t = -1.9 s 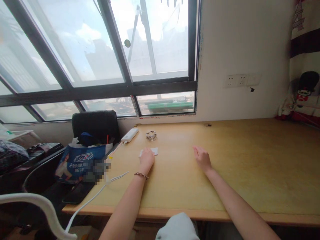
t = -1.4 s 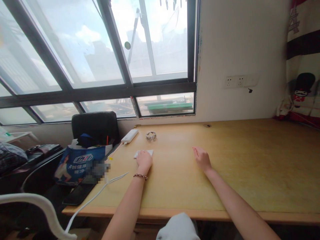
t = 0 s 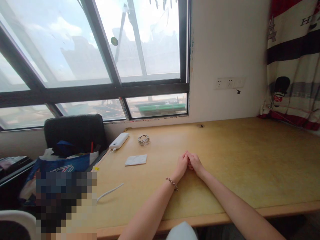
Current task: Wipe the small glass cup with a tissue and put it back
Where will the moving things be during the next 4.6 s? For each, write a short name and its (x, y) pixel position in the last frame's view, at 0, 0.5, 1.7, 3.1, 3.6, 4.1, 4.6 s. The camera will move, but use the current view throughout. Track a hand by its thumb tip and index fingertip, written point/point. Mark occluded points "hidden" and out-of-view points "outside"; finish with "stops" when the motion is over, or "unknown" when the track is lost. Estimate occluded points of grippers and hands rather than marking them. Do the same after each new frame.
left hand: (188, 152)/(190, 159) (189, 153)/(191, 159) (189, 152)/(190, 160) (189, 152)/(191, 160) (189, 152)/(191, 160) (189, 153)/(192, 161) (168, 149)/(160, 146)

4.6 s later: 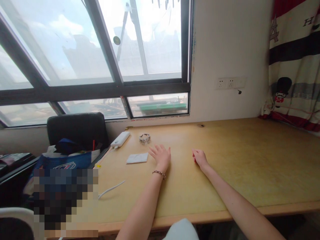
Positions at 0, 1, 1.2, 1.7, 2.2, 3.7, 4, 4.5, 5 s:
white tissue: (138, 158) (186, 157) (186, 155) (188, 145) (194, 146) (191, 150) (192, 152) (191, 144) (194, 147)
small glass cup: (145, 139) (145, 139) (145, 139) (145, 139) (145, 139) (189, 146) (189, 147) (178, 145) (179, 145)
left hand: (169, 148)/(161, 145) (183, 157)/(178, 158) (180, 157)/(179, 158) (192, 158)/(194, 155) (185, 156)/(191, 153) (188, 153)/(189, 150) (187, 150)/(182, 145) (176, 148)/(181, 148) (177, 148)/(181, 149)
right hand: (192, 149)/(194, 156) (193, 150)/(191, 152) (191, 150)/(190, 153) (190, 149)/(188, 149) (196, 146)/(195, 146) (193, 145)/(189, 146) (194, 145)/(190, 148) (191, 149)/(192, 142) (197, 143)/(194, 143)

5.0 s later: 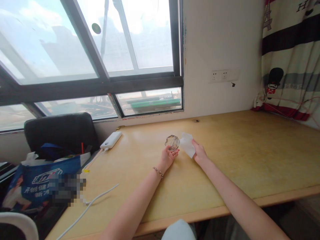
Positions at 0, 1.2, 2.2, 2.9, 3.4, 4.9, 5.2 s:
white tissue: (187, 145) (189, 153) (187, 156) (189, 153) (187, 157) (189, 154) (186, 156)
small glass cup: (173, 143) (184, 149) stops
left hand: (171, 146)/(175, 146) (188, 156)/(183, 149) (185, 152)/(185, 148) (181, 148)/(185, 148) (183, 149)/(186, 148) (177, 145)/(184, 146) (182, 148)/(185, 148)
right hand: (191, 140)/(189, 140) (188, 147)/(188, 149) (184, 147)/(187, 153) (188, 145)/(188, 148) (185, 147)/(187, 151) (188, 145)/(189, 146) (188, 145)/(188, 150)

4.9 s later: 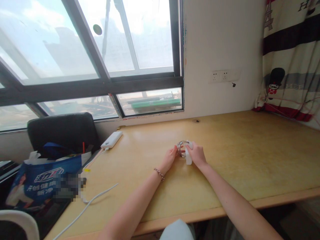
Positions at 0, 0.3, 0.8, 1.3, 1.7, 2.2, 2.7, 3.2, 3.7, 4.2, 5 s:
white tissue: (189, 154) (186, 156) (188, 152) (187, 158) (185, 145) (180, 153) (176, 149) (179, 149) (184, 150) (180, 147) (180, 146)
small glass cup: (183, 149) (184, 147) (183, 147) (182, 152) (192, 140) (180, 147) (188, 146) (187, 148) (187, 148) (186, 148) (184, 149)
right hand: (187, 145)/(189, 147) (187, 145)/(188, 151) (189, 145)/(189, 147) (186, 148)/(187, 152) (189, 145)/(189, 143) (181, 149)/(183, 149) (189, 143)/(188, 146) stops

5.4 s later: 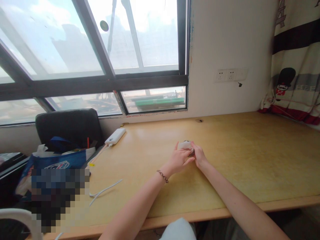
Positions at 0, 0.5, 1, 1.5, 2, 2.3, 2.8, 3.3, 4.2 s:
white tissue: (185, 145) (184, 143) (184, 144) (183, 145) (179, 143) (175, 140) (174, 140) (174, 141) (179, 145)
left hand: (194, 159)/(194, 157) (194, 158)/(192, 146) (191, 151)/(192, 151) (178, 143)/(181, 142) (182, 144)/(183, 146) (179, 144)/(182, 141) (179, 147)/(184, 141) (179, 146)/(182, 139) (185, 151)/(187, 147)
right hand: (192, 142)/(187, 146) (193, 140)/(189, 143) (193, 141)/(191, 142) (183, 150)/(186, 141) (188, 148)/(185, 139) (188, 148)/(186, 139) (184, 151)/(187, 138) (184, 150)/(189, 140) (197, 141)/(189, 140)

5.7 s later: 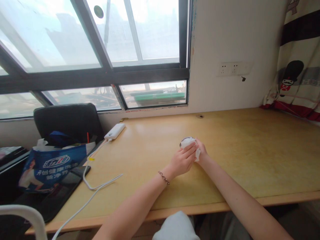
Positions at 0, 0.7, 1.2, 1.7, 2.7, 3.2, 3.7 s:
white tissue: (190, 145) (180, 141) (181, 142) (185, 142) (188, 143) (184, 142) (188, 143)
small glass cup: (189, 145) (191, 145) (194, 144) (195, 144) (191, 153) (194, 145) (194, 145)
left hand: (194, 159)/(200, 153) (181, 144)/(185, 148) (184, 147)/(188, 147) (188, 153)/(193, 148) (190, 154)/(196, 151) (187, 154)/(193, 147) (187, 155)/(193, 148)
right hand: (194, 137)/(187, 141) (193, 138)/(186, 139) (198, 138)/(192, 137) (199, 139)/(194, 138) (187, 144)/(184, 148) (196, 139)/(191, 139) (196, 139)/(192, 139)

